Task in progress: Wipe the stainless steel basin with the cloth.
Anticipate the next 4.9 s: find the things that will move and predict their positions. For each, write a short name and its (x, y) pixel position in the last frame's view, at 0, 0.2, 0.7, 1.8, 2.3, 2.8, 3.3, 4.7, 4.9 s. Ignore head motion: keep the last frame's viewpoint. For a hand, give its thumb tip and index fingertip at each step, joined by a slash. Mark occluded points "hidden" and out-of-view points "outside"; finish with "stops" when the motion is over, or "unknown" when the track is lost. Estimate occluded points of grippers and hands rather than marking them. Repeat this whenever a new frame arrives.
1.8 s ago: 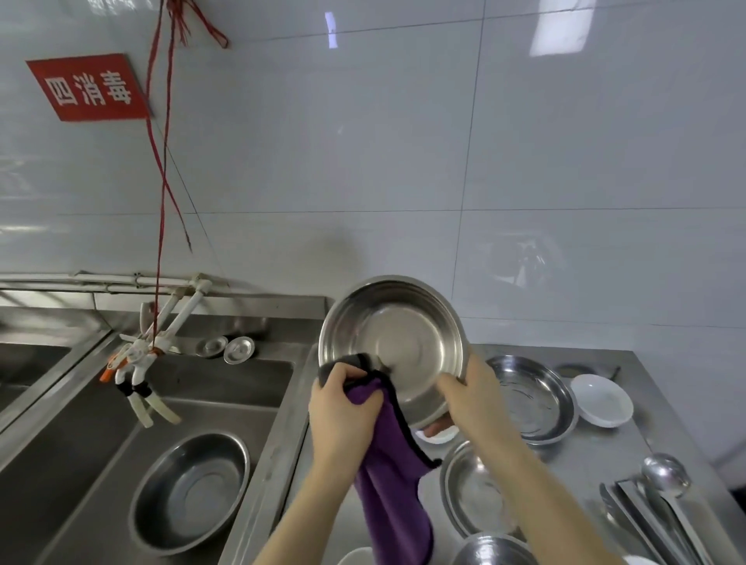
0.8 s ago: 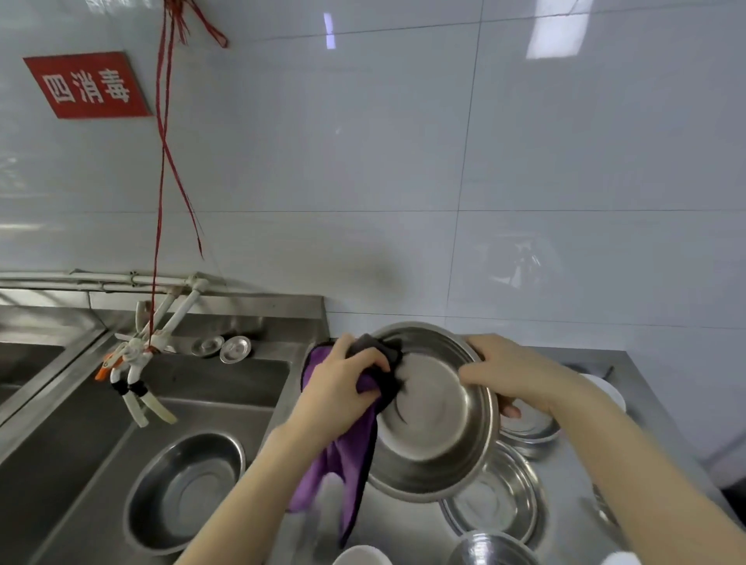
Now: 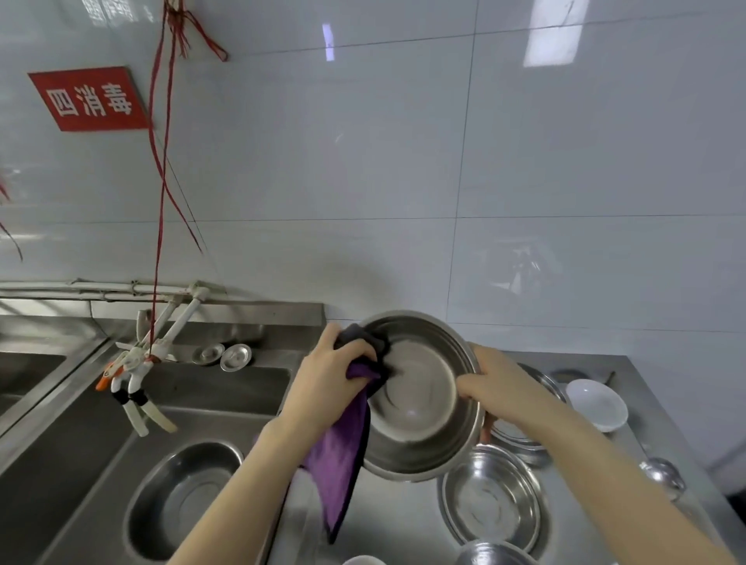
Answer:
stainless steel basin: (408, 395) (406, 346) (421, 415) (400, 349) (410, 364) (416, 437) (404, 373) (407, 414) (401, 398)
purple and gray cloth: (343, 431) (366, 418) (346, 447) (392, 443) (370, 422) (348, 466) (391, 454) (378, 460) (398, 502)
left hand: (371, 374)/(375, 358) (375, 375)/(372, 355) (380, 391)/(387, 375) (382, 388)/(375, 380) (370, 371)/(368, 363) (378, 405)/(379, 395) (369, 393)/(366, 381) (366, 419)/(370, 406) (380, 431)/(376, 415)
right hand: (465, 390)/(446, 383) (461, 369)/(441, 337) (459, 382)/(442, 373) (457, 372)/(437, 332) (447, 352)/(446, 325) (466, 412)/(454, 409) (461, 384)/(438, 368) (462, 381)/(441, 352) (461, 392)/(449, 381)

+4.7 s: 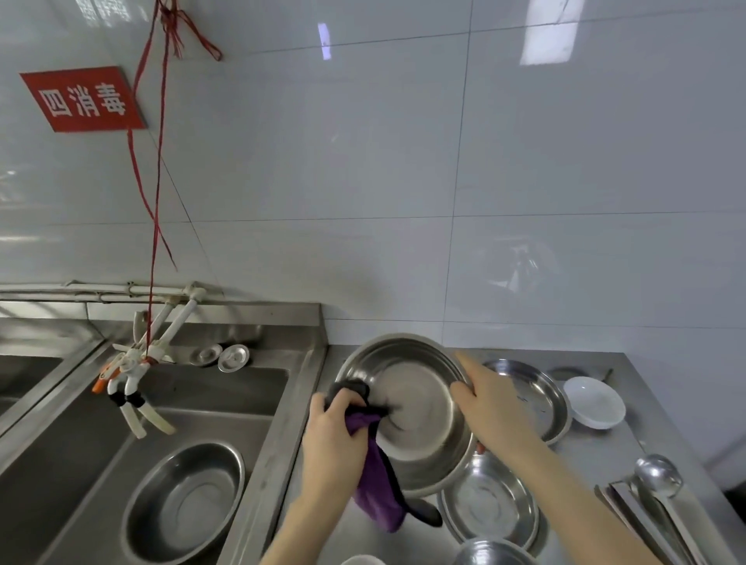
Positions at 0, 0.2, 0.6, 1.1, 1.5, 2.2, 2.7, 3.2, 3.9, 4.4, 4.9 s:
stainless steel basin: (404, 414) (398, 398) (426, 434) (397, 401) (395, 399) (407, 439) (411, 393) (415, 368) (440, 391) (447, 352) (457, 392)
purple and gray cloth: (375, 460) (396, 502) (365, 458) (385, 488) (357, 468) (350, 474) (347, 462) (376, 404) (425, 375) (392, 369) (401, 431)
left hand: (364, 419)/(368, 406) (377, 431)/(373, 415) (377, 410)/(384, 396) (364, 418)/(363, 405) (351, 402)/(359, 388) (360, 420)/(368, 408) (347, 392)/(350, 375) (356, 369)/(358, 332) (423, 354)/(423, 312) (385, 343)/(380, 301) (451, 339)/(457, 302)
right hand: (459, 380)/(438, 351) (459, 391)/(447, 380) (447, 375)/(429, 375) (454, 413)/(429, 379) (424, 381)/(431, 341) (439, 398)/(431, 350) (446, 450)/(428, 459) (418, 380)/(423, 401) (450, 337)/(413, 363) (513, 302)/(479, 321) (477, 337)/(449, 340)

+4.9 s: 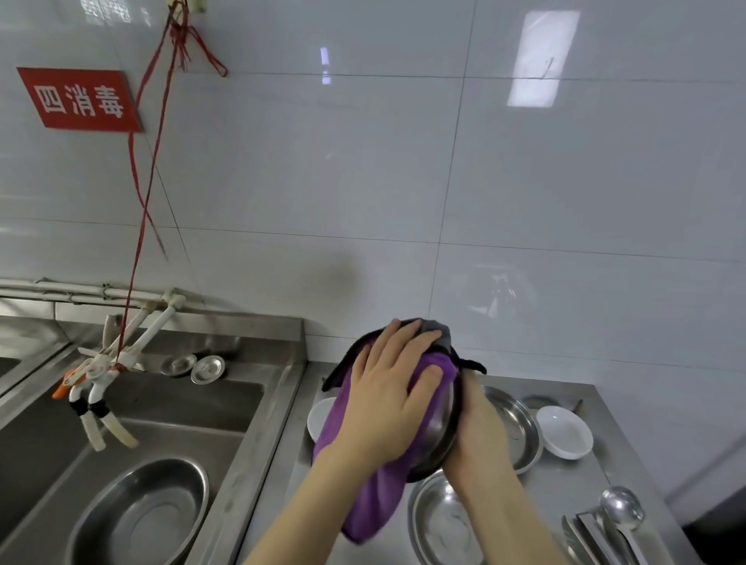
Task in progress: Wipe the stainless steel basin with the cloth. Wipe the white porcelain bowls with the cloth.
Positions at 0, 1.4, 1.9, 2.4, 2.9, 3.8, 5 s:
stainless steel basin: (436, 417) (431, 418) (430, 403) (368, 376) (326, 434) (336, 512) (334, 529)
purple and gray cloth: (379, 454) (392, 467) (378, 451) (345, 409) (296, 499) (233, 438) (273, 427)
left hand: (433, 364)/(440, 328) (420, 374)/(419, 339) (396, 343)/(396, 324) (358, 411)/(341, 365) (293, 390)/(293, 367) (235, 408)/(231, 388) (283, 394)/(273, 379)
right hand: (457, 364)/(430, 365) (444, 371)/(412, 377) (464, 366)/(429, 376) (426, 357)/(386, 366) (323, 398)/(300, 418) outside (345, 422)/(350, 414)

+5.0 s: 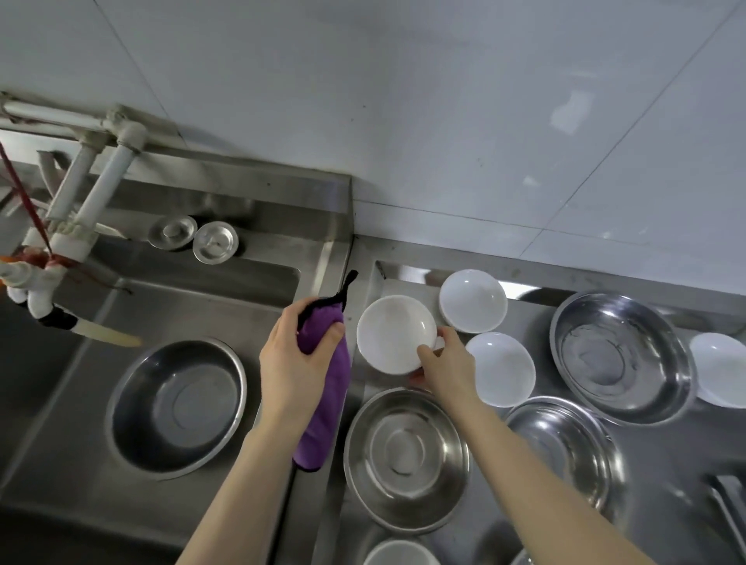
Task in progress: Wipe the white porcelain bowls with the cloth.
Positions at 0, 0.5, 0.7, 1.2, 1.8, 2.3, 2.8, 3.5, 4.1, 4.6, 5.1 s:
purple and gray cloth: (326, 379) (389, 472) (457, 488) (471, 519) outside outside outside outside outside outside outside
white porcelain bowl: (396, 334) (449, 469) (512, 526) outside outside outside outside outside outside outside outside
left hand: (338, 324)/(318, 297) (426, 416)/(395, 318) (454, 473)/(466, 434) (498, 521)/(497, 450) outside/(601, 514) (572, 543)/(599, 470) outside/(709, 543) outside/(641, 485) outside/(671, 510) (590, 532)/(678, 482) outside
right hand: (426, 350)/(429, 334) (459, 448)/(449, 419) (506, 478)/(496, 452) outside outside/(692, 522) outside/(662, 542) outside outside/(724, 498) outside outside outside

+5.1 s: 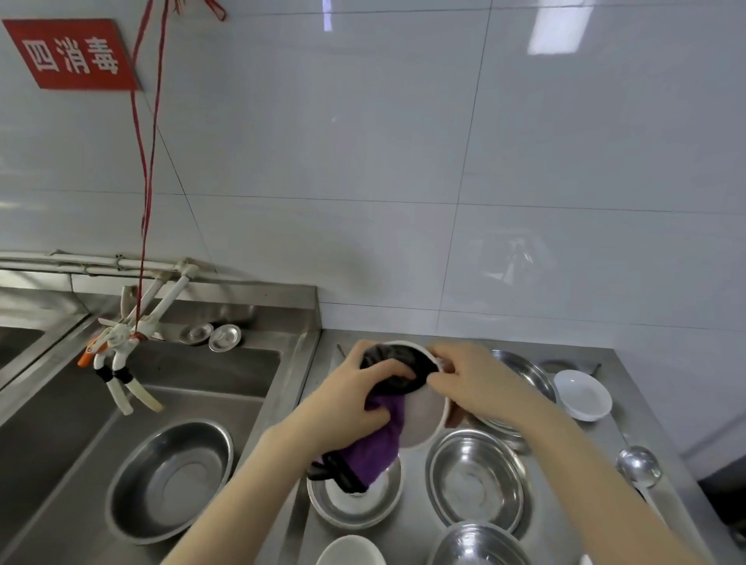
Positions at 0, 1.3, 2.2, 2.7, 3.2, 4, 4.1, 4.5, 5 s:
purple and gray cloth: (375, 431) (374, 434) (385, 413) (379, 463) (377, 461) (370, 447) (372, 441) (401, 428) (387, 430)
white porcelain bowl: (416, 400) (415, 399) (409, 366) (424, 428) (421, 429) (414, 448) (415, 434) (419, 381) (422, 365)
left hand: (386, 405)/(415, 373) (383, 403)/(413, 371) (379, 382)/(388, 347) (390, 429)/(415, 400) (386, 427)/(413, 408) (422, 422)/(401, 391) (423, 409)/(404, 378) (398, 373)/(374, 373) (389, 339)/(382, 326)
right hand: (436, 375)/(417, 372) (438, 378)/(409, 365) (418, 376)/(415, 319) (448, 395)/(408, 383) (446, 399)/(409, 392) (436, 400)/(399, 375) (436, 390)/(406, 353) (448, 391)/(439, 348) (433, 334)/(428, 284)

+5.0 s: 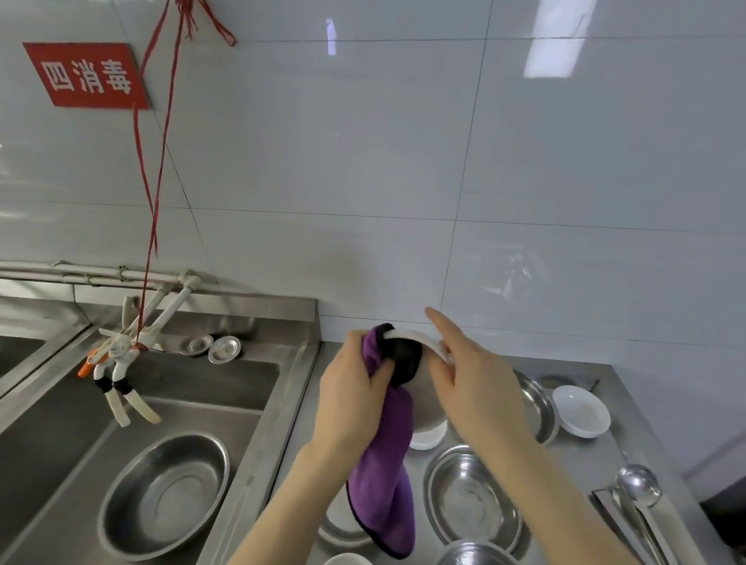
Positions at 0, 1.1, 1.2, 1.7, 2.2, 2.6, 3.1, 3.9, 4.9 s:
purple and gray cloth: (385, 443) (410, 425) (396, 432) (411, 419) (395, 390) (411, 425) (400, 376) (404, 374) (406, 417)
white porcelain bowl: (420, 379) (423, 347) (429, 362) (425, 356) (423, 340) (430, 342) (427, 345) (427, 332) (413, 332)
left hand: (388, 352)/(381, 339) (374, 347)/(377, 329) (388, 351)/(395, 322) (372, 355)/(381, 343) (372, 332)/(377, 328) (378, 338)/(383, 324) (380, 337)/(383, 318) (384, 323)/(388, 312) (376, 338)/(381, 324)
right hand: (430, 348)/(425, 299) (452, 329)/(435, 302) (453, 332)/(422, 303) (445, 363)/(435, 377) (435, 330)/(438, 301) (455, 329)/(450, 323) (454, 343)/(436, 349) (448, 346)/(445, 365) (457, 329)/(447, 319)

